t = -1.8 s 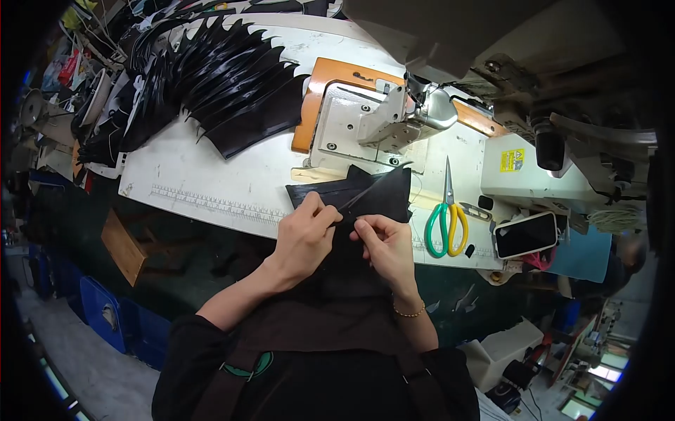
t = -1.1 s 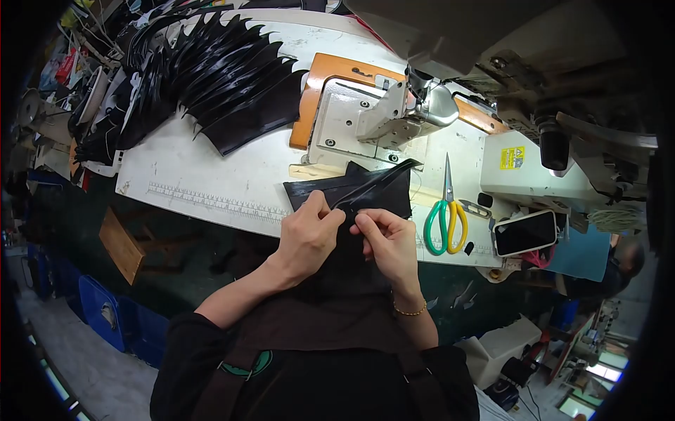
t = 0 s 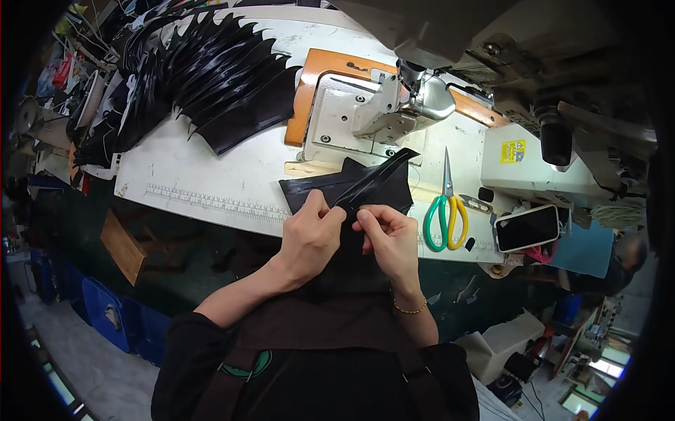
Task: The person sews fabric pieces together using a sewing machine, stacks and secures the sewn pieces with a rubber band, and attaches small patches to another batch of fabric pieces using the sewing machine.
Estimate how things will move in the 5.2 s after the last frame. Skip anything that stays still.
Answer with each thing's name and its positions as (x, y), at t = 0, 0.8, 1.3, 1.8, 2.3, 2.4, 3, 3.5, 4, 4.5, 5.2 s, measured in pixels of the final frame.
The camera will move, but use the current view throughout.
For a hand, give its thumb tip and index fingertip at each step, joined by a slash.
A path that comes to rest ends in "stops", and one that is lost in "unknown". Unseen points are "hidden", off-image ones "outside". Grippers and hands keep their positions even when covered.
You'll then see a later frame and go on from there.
black leather panel: (356, 204) (354, 213) (358, 161) (399, 136) (401, 139) (401, 137) (393, 133) (325, 168) (269, 112) (256, 126) (256, 126)
black leather panel: (325, 187) (325, 187) (325, 187) (325, 187) (325, 187) (325, 187) (325, 187) (325, 187) (342, 205) (345, 203) (446, 190)
black leather panel: (351, 165) (351, 165) (351, 165) (351, 165) (351, 165) (351, 165) (351, 165) (351, 165) (351, 165) (351, 165) (347, 195)
left hand: (332, 218)/(340, 215) (329, 236)/(336, 226) (346, 134)/(348, 151) (404, 88)/(399, 89) (405, 81)/(395, 95) (403, 79)/(393, 93) (398, 74)/(395, 86) (316, 166)/(317, 163) (241, 114)/(236, 108) (300, 197)/(292, 194) (356, 260)/(368, 238)
right hand: (363, 215)/(357, 216) (355, 223)/(350, 225) (382, 142)/(385, 125) (430, 95)/(437, 83) (447, 96)/(444, 92) (451, 99)/(446, 96) (469, 106)/(449, 108) (353, 180)/(341, 189) (370, 201)/(370, 191) (356, 219)/(363, 215) (450, 230)/(461, 213)

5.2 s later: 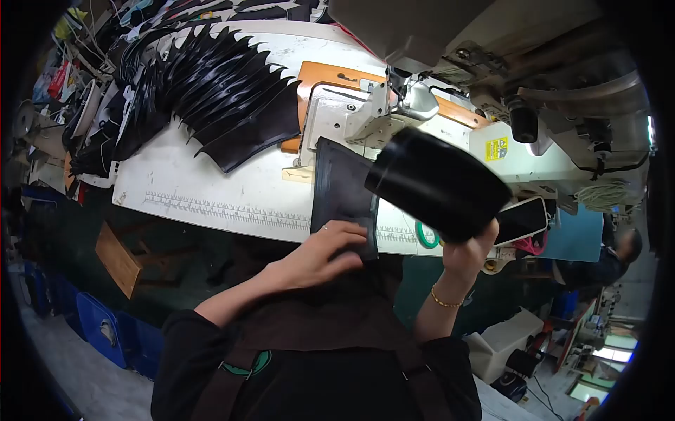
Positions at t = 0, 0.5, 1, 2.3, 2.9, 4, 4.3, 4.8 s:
black leather panel: (435, 184) (345, 221) (345, 205) (352, 196) (326, 197) (408, 152) (393, 145) (382, 144)
black leather panel: (343, 195) (351, 207) (361, 223) stops
small black strip: (354, 212) (361, 217) (340, 208) (345, 205) hidden hidden hidden hidden
left hand: (354, 255)/(364, 235) (327, 234)/(328, 235) (317, 209)/(321, 203) (330, 209)/(336, 205) (311, 180)/(316, 183) (390, 99)/(387, 109) (392, 92)/(387, 97) (391, 88)/(388, 86)
right hand: (441, 219)/(449, 202) (368, 229)/(366, 222) (349, 211)/(345, 213) (350, 210)/(346, 207) (336, 190)/(331, 189) (447, 128)/(437, 122) (447, 126)/(430, 111) (435, 129)/(416, 112)

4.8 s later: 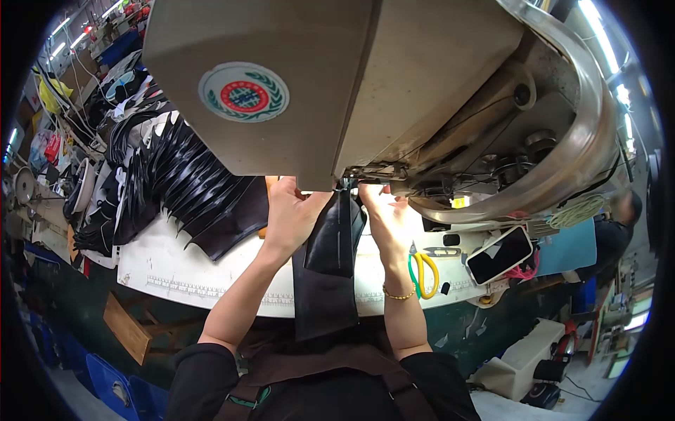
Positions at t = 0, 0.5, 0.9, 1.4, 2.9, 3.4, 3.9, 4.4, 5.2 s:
black leather panel: (334, 232) (334, 230) (339, 231) (332, 227) (236, 243) stops
black leather panel: (325, 300) (325, 300) (325, 300) (325, 300) (308, 280) (292, 273) (358, 317) (340, 292) (317, 276)
black leather panel: hidden hidden hidden hidden hidden hidden (276, 305) (278, 281) (279, 263)
small black strip: hidden hidden hidden hidden (336, 273) (337, 243) (434, 270) (411, 278) (312, 286)
left hand: (330, 183)/(328, 180) (329, 184)/(327, 185) (330, 185)/(326, 184) (329, 182)/(327, 176) (294, 293)/(281, 280) (327, 348)/(329, 329) (319, 314)/(314, 291) (317, 304)/(329, 294) (294, 291)/(301, 283)
right hand: (392, 198)/(371, 185) (391, 192)/(369, 186) (385, 191)/(373, 191) (376, 192)/(379, 195) (334, 283)/(335, 282) (334, 257)/(332, 258) (435, 275)/(424, 277) (409, 286)/(401, 291) (319, 287)/(314, 289)

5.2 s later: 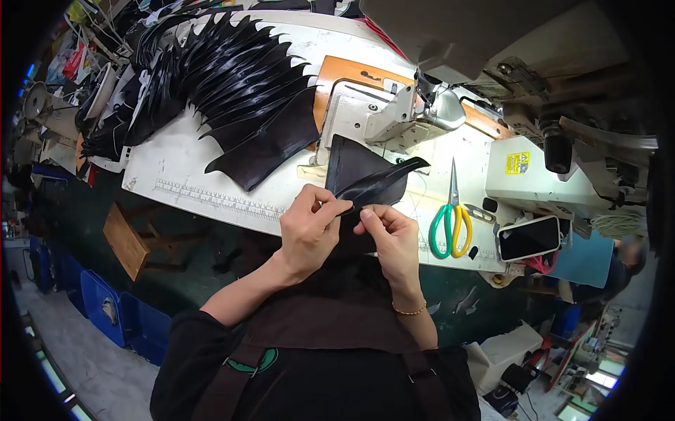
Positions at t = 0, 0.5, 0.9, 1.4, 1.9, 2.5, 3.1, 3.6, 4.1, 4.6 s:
black leather panel: (367, 200) (369, 198) (371, 197) (349, 218) (408, 158) (420, 153) (415, 151) (411, 146) (339, 199) (276, 141)
black leather panel: (353, 163) (353, 163) (353, 163) (353, 163) (353, 163) (353, 163) (353, 163) (353, 163) (345, 185) (339, 200)
left hand: (334, 212)/(347, 205) (337, 212)/(350, 205) (341, 212)/(352, 207) (335, 220)/(342, 218) (400, 109)/(397, 125) (421, 94)/(416, 92) (413, 89)/(414, 105) (414, 85)/(412, 106) (309, 197)/(315, 192) (251, 142)/(252, 132)
right hand: (365, 214)/(357, 215) (367, 214)/(358, 215) (368, 213)/(360, 214) (354, 221)/(352, 225) (438, 131)/(452, 117) (463, 108)/(468, 107) (467, 116)/(464, 123) (468, 119)/(457, 134) (347, 215)/(344, 224) (367, 206)/(367, 198)

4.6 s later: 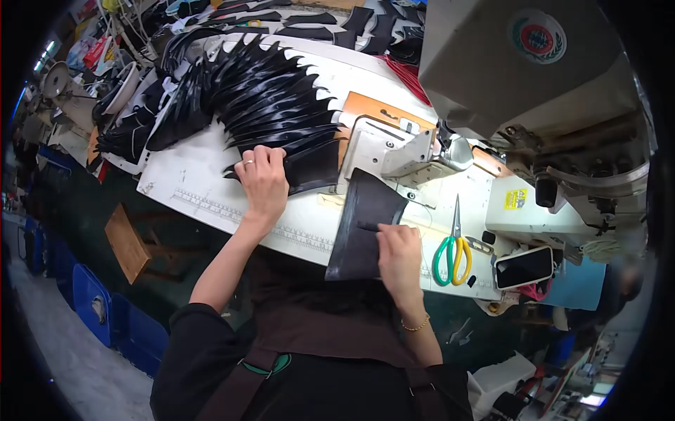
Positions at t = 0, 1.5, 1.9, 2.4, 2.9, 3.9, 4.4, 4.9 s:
black leather panel: (303, 168) (290, 182) stops
black leather panel: (364, 226) (380, 242) (376, 245) (377, 247) (378, 245) (389, 205) (429, 192) (430, 190)
small black strip: (368, 226) (376, 240) (374, 241) (373, 242) (373, 241) hidden hidden hidden
left hand: (278, 166)/(281, 157) (356, 246)/(360, 243) (355, 245)/(363, 242) (356, 247)/(365, 243) unknown
right hand: (382, 234)/(382, 227) (381, 250)/(382, 248) (383, 241)/(378, 243) (379, 245)/(375, 249) (379, 242)/(374, 246) (391, 199)/(390, 193) (453, 164)/(466, 155) (461, 157)/(459, 158)

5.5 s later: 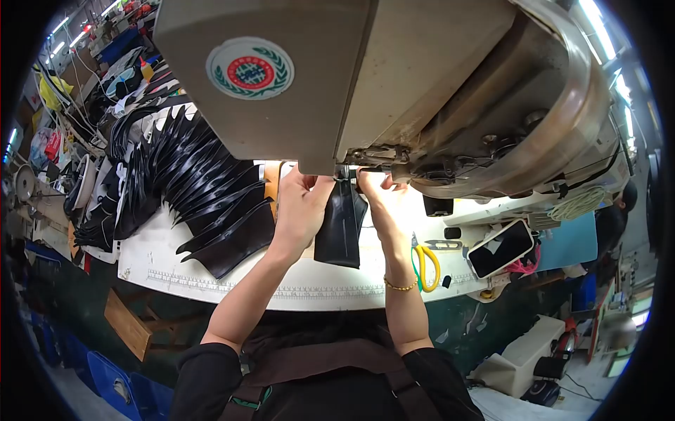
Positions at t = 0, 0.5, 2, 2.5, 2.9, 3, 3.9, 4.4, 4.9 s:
black leather panel: (340, 223) (340, 215) (241, 247) stops
left hand: (331, 171)/(332, 181) (327, 165)/(327, 181) (252, 294)/(246, 300) unknown

